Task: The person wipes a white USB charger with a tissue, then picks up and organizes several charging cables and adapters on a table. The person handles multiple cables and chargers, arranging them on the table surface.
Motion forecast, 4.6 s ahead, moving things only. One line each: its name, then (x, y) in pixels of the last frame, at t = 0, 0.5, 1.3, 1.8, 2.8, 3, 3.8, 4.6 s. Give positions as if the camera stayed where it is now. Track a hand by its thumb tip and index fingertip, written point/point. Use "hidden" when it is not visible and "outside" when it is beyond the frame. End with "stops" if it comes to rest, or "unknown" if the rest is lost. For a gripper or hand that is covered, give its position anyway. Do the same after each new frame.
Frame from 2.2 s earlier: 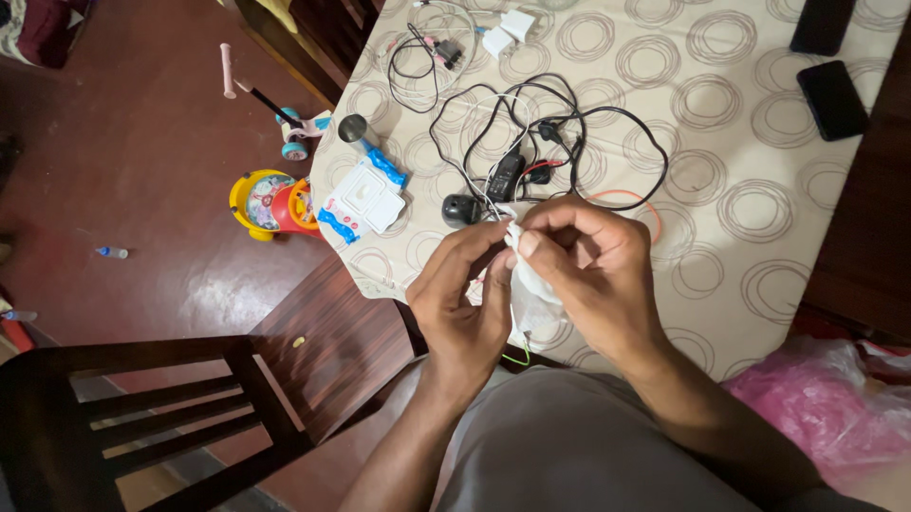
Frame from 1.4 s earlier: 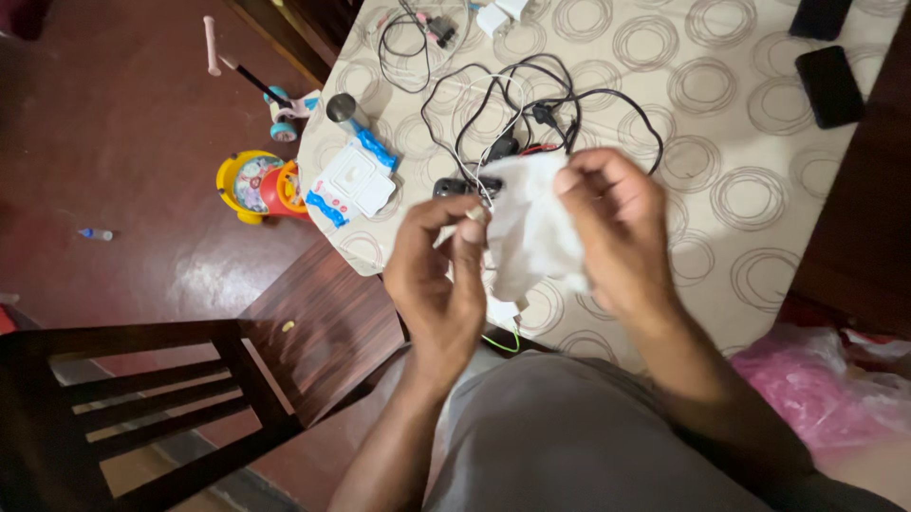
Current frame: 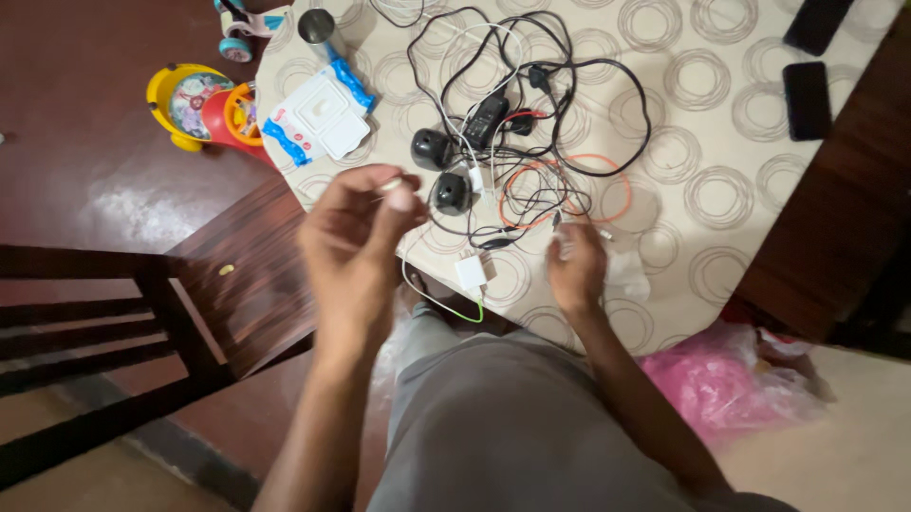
white tissue: (623, 274) (592, 264) (602, 254) (602, 254) (592, 214) (546, 184) (517, 163) (517, 163)
white USB charger with green, white and red cable: (470, 272) (465, 267) (468, 257) (472, 183) (197, 234) (194, 220) (292, 136) (267, 97)
left hand: (406, 192)/(400, 176) (388, 195)/(386, 182) (376, 193)/(370, 179) (346, 201)/(331, 155) (192, 239)/(214, 221) (187, 221)/(211, 209) (254, 130)/(283, 130) (103, 195)/(70, 110)
right hand: (555, 237)/(563, 223) (599, 261)/(612, 246) (458, 276)/(476, 243) (463, 218)/(477, 160) (587, 215)/(594, 205) (552, 170)/(560, 161) (401, 144)/(395, 100) (298, 104)/(309, 86)

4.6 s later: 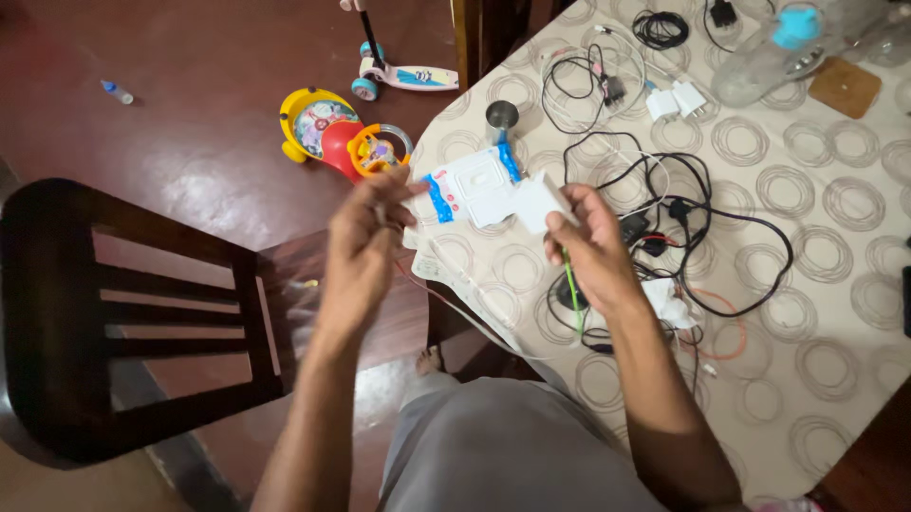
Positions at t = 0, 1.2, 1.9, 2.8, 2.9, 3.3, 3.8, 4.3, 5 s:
white USB charger with green, white and red cable: (541, 205) (787, 286) (655, 177) (558, 290) (562, 286) (638, 228) (688, 206) (762, 227) (752, 211)
left hand: (391, 233)/(410, 168) (370, 155)/(386, 156) (432, 174)/(469, 204) (553, 158)/(559, 172) (556, 147)/(563, 163) (655, 114)/(657, 122) (734, 146)/(719, 163) (742, 157)/(732, 165) (724, 163)/(732, 136)
right hand: (548, 212)/(552, 198) (844, 276)/(836, 258) (631, 195)/(658, 155) (600, 310)/(573, 301) (607, 306)/(580, 295) (631, 236)/(671, 213) (668, 228)/(692, 209) (744, 237)/(758, 224) (735, 215)/(746, 202)

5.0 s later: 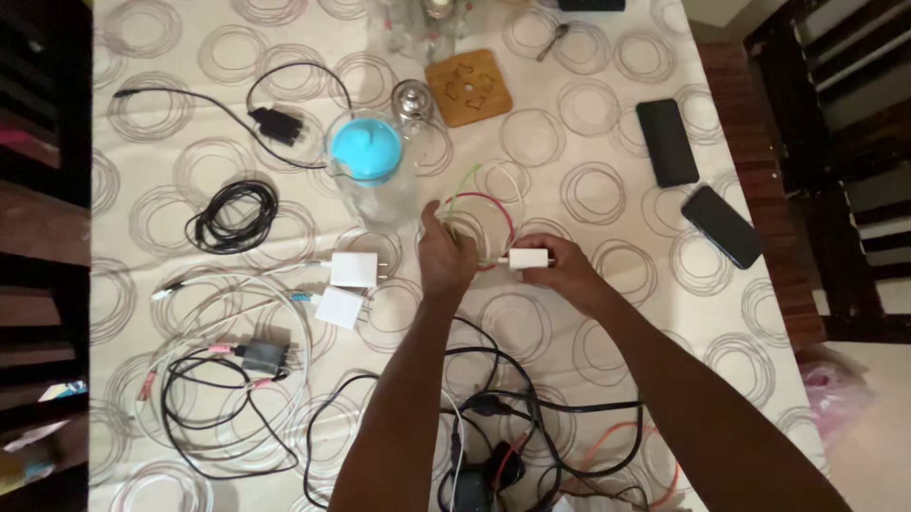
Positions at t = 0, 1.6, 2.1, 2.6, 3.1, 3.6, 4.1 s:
white USB charger with green, white and red cable: (528, 257) hidden hidden outside (517, 195) (475, 223) (484, 215)
grey charger with pink-tipped black cable: (265, 358) (265, 358) (265, 358) (265, 358) (265, 358) (265, 358) (253, 297)
left hand: (458, 236)/(435, 206) (671, 19)/(661, 1) outside outside (450, 182)/(436, 162) (364, 336)/(353, 320) (266, 323)/(245, 316)

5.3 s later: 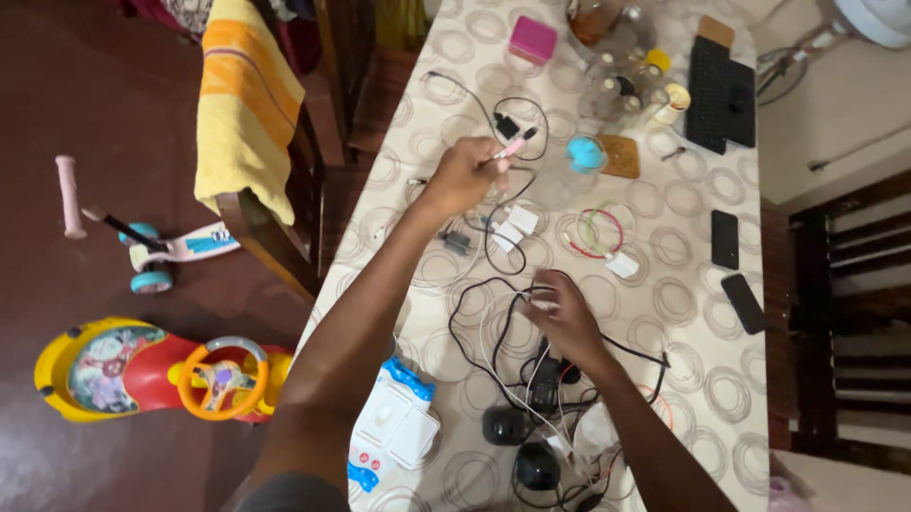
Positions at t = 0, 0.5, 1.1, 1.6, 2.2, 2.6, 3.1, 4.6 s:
grey charger with pink-tipped black cable: (457, 242) (484, 270) (611, 297) (711, 332) (695, 318) (810, 359) (654, 356) (688, 338)
left hand: (501, 167)/(506, 167) (589, 127)/(590, 139) (388, 6)/(421, 35) (437, 40)/(463, 64) (653, 222)/(636, 230) (671, 135)/(658, 145) (783, 283)/(809, 271) (645, 277)/(696, 239)
right hand: (528, 309)/(539, 278) (460, 276)/(456, 263) (584, 268)/(572, 277) (714, 259)/(697, 269) (786, 233)/(775, 212) (873, 247)/(864, 174) (691, 246)/(691, 226) (680, 269)/(676, 267)

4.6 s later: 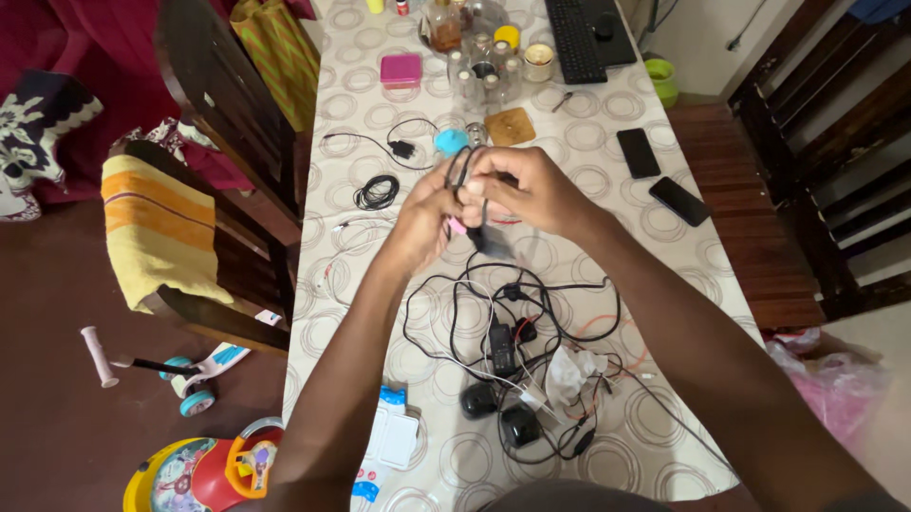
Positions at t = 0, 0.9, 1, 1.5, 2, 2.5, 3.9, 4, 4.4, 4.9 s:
grey charger with pink-tipped black cable: (485, 239) (475, 289) (454, 268) (487, 276) (518, 254) (586, 201) (572, 175) stops
left hand: (464, 207)/(488, 159) (465, 174)/(513, 180) (419, 154)/(463, 133) (512, 209)/(514, 197) (530, 193)/(536, 222) (586, 186)/(588, 182) (567, 205)/(561, 207) (572, 201)/(562, 202) (578, 208)/(565, 204) (580, 192)/(564, 200)
right hand: (474, 188)/(478, 188) (523, 171)/(525, 165) (541, 171)/(535, 176) (526, 225)/(527, 212) (557, 201)/(555, 218) (619, 187)/(605, 194) (619, 210)/(623, 192) (622, 202)/(625, 185) (622, 205)/(621, 195) (605, 207)/(619, 196)

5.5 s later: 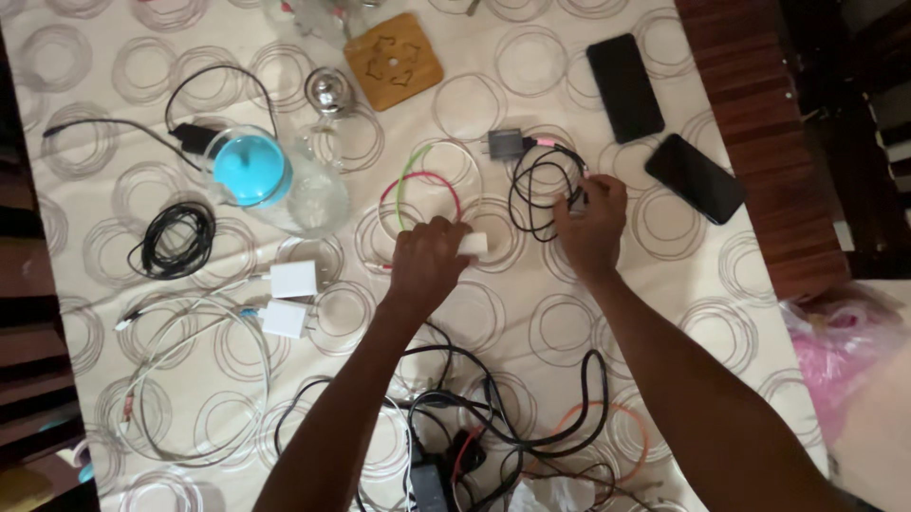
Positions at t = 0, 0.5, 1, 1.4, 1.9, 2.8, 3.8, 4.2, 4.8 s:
white USB charger with green, white and red cable: (471, 243) (436, 232) (460, 193) stops
grey charger with pink-tipped black cable: (505, 144) (509, 141) (511, 141) (504, 140) (499, 149) (499, 150) (516, 122) (500, 135) (533, 159)
left hand: (477, 258)/(467, 232) (428, 214)/(409, 220) (487, 210)/(442, 188) (464, 248)/(412, 222) (358, 503)/(327, 493) outside unknown
right hand: (560, 197)/(580, 181) (565, 197)/(582, 180) (563, 202)/(579, 183) (570, 199)/(577, 178) (581, 203)/(585, 181) (536, 232)/(534, 219) (592, 111)/(587, 96) (593, 146)/(596, 144) (550, 266)/(555, 264)

